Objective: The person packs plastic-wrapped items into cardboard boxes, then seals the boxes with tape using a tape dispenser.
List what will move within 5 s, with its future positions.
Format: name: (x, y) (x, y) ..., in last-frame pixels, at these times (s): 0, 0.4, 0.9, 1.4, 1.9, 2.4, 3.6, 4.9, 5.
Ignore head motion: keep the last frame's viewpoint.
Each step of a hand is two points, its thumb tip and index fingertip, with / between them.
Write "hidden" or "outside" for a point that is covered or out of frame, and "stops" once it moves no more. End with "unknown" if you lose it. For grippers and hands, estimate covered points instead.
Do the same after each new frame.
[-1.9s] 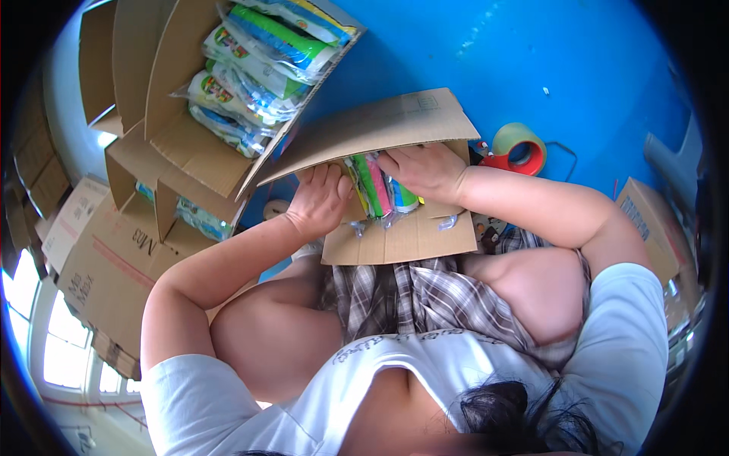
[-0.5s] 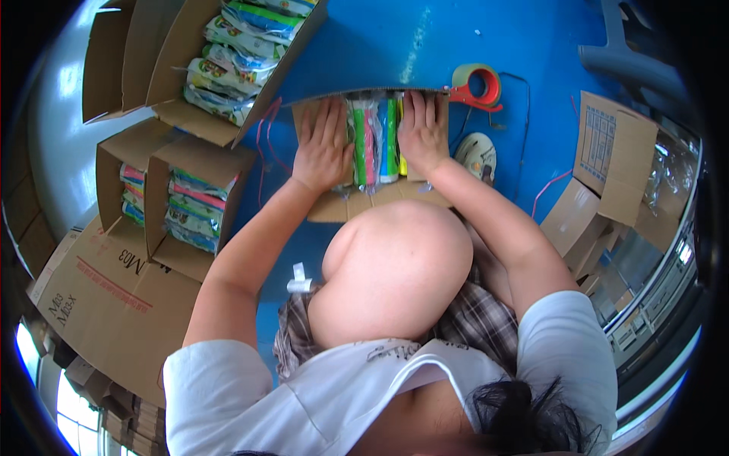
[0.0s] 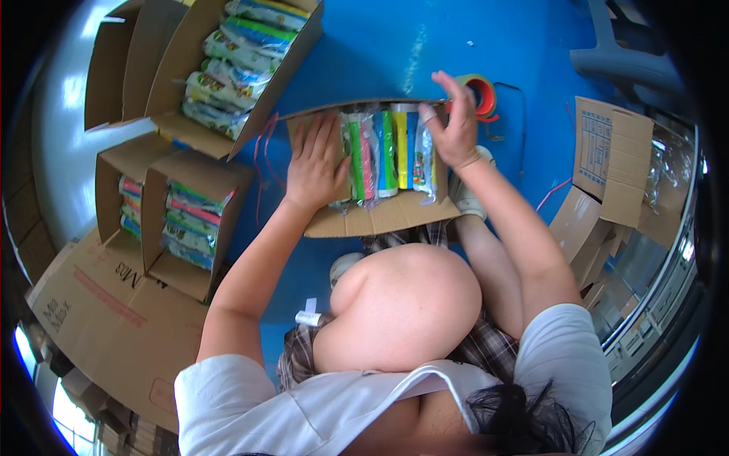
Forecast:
small cardboard box of colorful packets: (376, 162) (365, 167) (370, 171) (367, 191) (364, 170) (366, 179) (369, 175) (363, 160) (360, 159)
left hand: (343, 158)/(335, 120) (323, 156)/(312, 133) (320, 147)/(330, 132) (344, 153)/(344, 134) (337, 140)/(335, 119) (370, 154)/(403, 146) (366, 166)/(383, 157) (337, 144)/(353, 125) (360, 156)/(353, 125)
right hand: (420, 106)/(440, 73) (408, 122)/(438, 87) (420, 121)/(426, 102) (418, 247)/(399, 236) (428, 206)/(420, 200) (441, 200)/(423, 182) (385, 162)/(378, 129) (377, 162)/(383, 142) (368, 157)/(371, 124)

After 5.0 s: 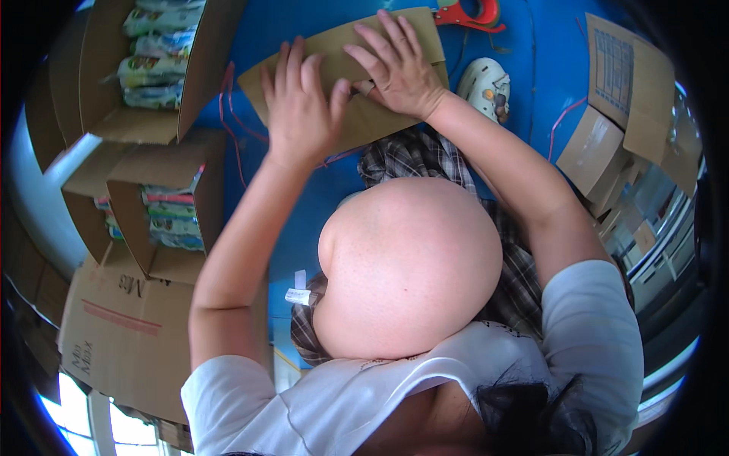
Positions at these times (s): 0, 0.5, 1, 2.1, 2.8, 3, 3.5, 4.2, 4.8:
small cardboard box of colorful packets: (347, 89) (343, 92) (346, 86) (350, 52) (350, 65) stops
red tape dispenser with tape roll: (469, 11) (469, 11) (469, 11) (475, 9) outside outside (352, 29) (314, 68) (330, 68)
left hand: (345, 87)/(330, 52) (339, 85)/(318, 47) (327, 64)/(314, 37) (323, 37)/(299, 15) (336, 48)/(319, 21) (301, 10)/outside (272, 57)/(272, 62) (245, 100)/(249, 100) (252, 113)/(260, 111)
right hand: (357, 86)/(353, 48) (346, 94)/(343, 51) (352, 129)/(343, 111) (473, 31)/(475, 15) outside outside (371, 31)/(370, 31) (328, 35)/(343, 47) (332, 24)/(359, 44)

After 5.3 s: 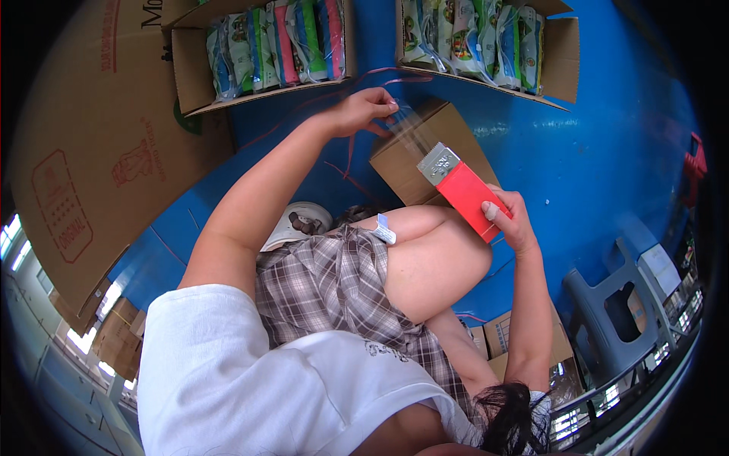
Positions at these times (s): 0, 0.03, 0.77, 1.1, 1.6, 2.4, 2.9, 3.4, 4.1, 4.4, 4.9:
small cardboard box of colorful packets: (431, 156) (431, 156) (431, 156) (431, 156) (428, 160) (430, 168) (424, 177) (416, 167) (410, 154) (421, 155) (418, 157)
red tape dispenser with tape roll: (462, 192) (462, 192) (458, 196) (458, 196) (458, 195) (465, 206) (483, 292) (485, 282) (517, 263) (538, 259) (545, 259)
left hand: (396, 106)/(393, 112) (396, 106)/(394, 112) (397, 117)/(393, 121) (396, 112)/(387, 115) (400, 115)/(395, 105) (429, 143)/(411, 120) (422, 141)/(408, 111) (471, 194)/(492, 194) (458, 181)/(478, 171) (480, 179)/(493, 169) (475, 148)/(477, 136)
right hand: (480, 208)/(471, 200) (479, 208)/(471, 200) (474, 210)/(469, 200) (475, 209)/(468, 199) (472, 207)/(467, 200) (477, 218)/(469, 216) (495, 302)/(491, 300) (496, 294)/(489, 295) (522, 267)/(517, 277) (541, 268)/(536, 279) (546, 265)/(545, 271)

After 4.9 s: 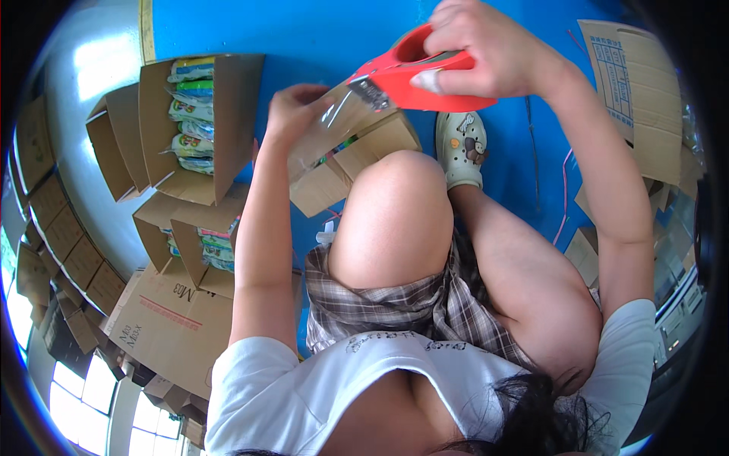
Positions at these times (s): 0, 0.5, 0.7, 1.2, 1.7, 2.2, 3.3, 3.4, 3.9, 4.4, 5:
small cardboard box of colorful packets: (347, 146) (327, 129) (321, 131) (334, 124) (337, 128) (330, 124) (339, 98) (330, 98) (313, 111) (327, 129) (312, 138)
red tape dispenser with tape roll: (424, 78) (411, 44) (422, 46) (404, 32) (414, 43) (425, 38) (428, 47) (428, 48) (441, 38) (427, 45) (477, 60)
left hand: (328, 101)/(322, 91) (310, 92)/(303, 86) (312, 96)/(305, 90) (337, 101)/(308, 81) (359, 108)/(352, 44) (364, 106)/(350, 54) (373, 97)/(357, 49) (374, 97)/(358, 50) (373, 94)/(359, 46) (376, 91)/(351, 36) (350, 109)/(331, 73)
right hand: (426, 81)/(463, 70) (409, 31)/(442, 31) (425, 25)/(458, 22) (396, 16)/(421, 20) (405, 26)/(436, 30) (434, 31)/(461, 29) (427, 41)/(456, 36) (435, 40)/(463, 33) (445, 36)/(473, 19) (400, 32)/(426, 16) (409, 77)/(411, 39)

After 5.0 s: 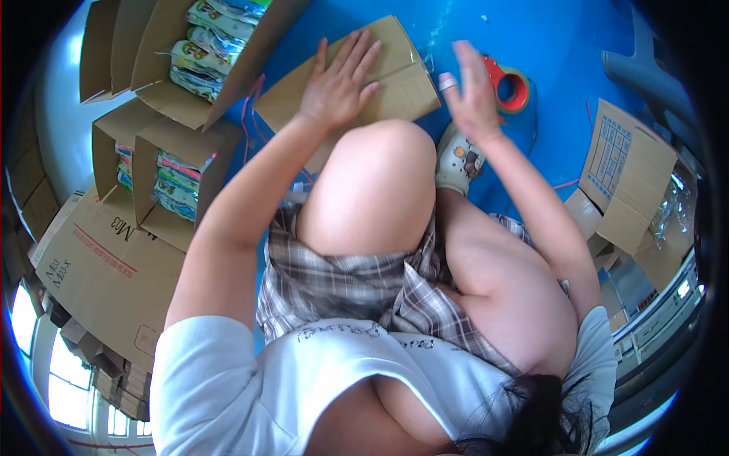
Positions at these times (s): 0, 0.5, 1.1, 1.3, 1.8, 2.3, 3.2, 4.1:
small cardboard box of colorful packets: (351, 91) (356, 86) (349, 95) (349, 95) (347, 95) (355, 87) outside outside
cardboard box of green and white packets: (214, 48) (214, 48) (214, 48) (214, 48) (214, 48) (214, 48) (214, 48) (347, 89)
left hand: (379, 80)/(378, 40) (338, 85)/(324, 50) (316, 121)/(297, 110) (321, 124)/(295, 110) (303, 137)/(286, 117) (314, 123)/(298, 112) (302, 19)/outside (225, 114)/(222, 103)
right hand: (445, 76)/(462, 47) (416, 61)/(421, 46) (394, 94)/(390, 55) (381, 138)/(351, 105) (400, 123)/(376, 89) (373, 141)/(345, 110) (493, 97)/(515, 85) (450, 75)/(446, 46)

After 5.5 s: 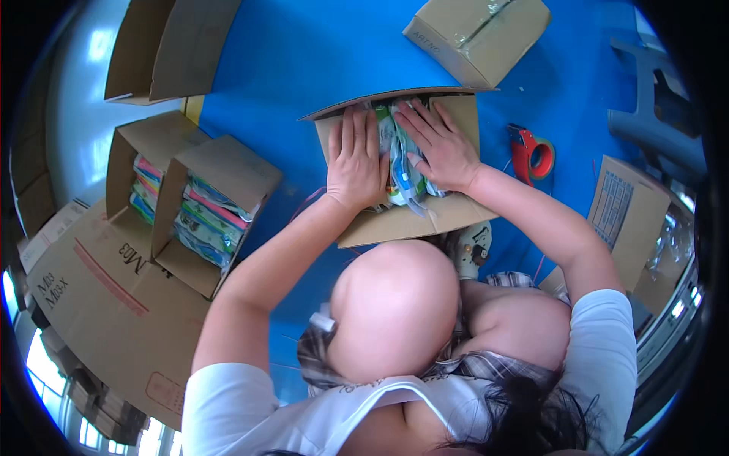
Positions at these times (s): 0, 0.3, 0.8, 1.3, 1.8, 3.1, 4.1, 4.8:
cardboard box of green and white packets: (399, 162) (403, 174) (371, 178) (359, 180) (380, 167) (389, 161) (414, 155) (384, 152)
left hand: (386, 152)/(366, 112) (386, 158)/(372, 120) (373, 161)/(366, 122) (343, 174)/(346, 172) (389, 125)/(387, 94) (372, 117)/(370, 100) (357, 95)/(360, 90) (363, 204)/(303, 153)
right hand: (412, 157)/(399, 116) (408, 160)/(391, 120) (433, 113)/(432, 90) (436, 149)/(434, 135) (434, 238)/(422, 216) (368, 184)/(344, 158) (420, 227)/(414, 223) (385, 203)/(370, 194)

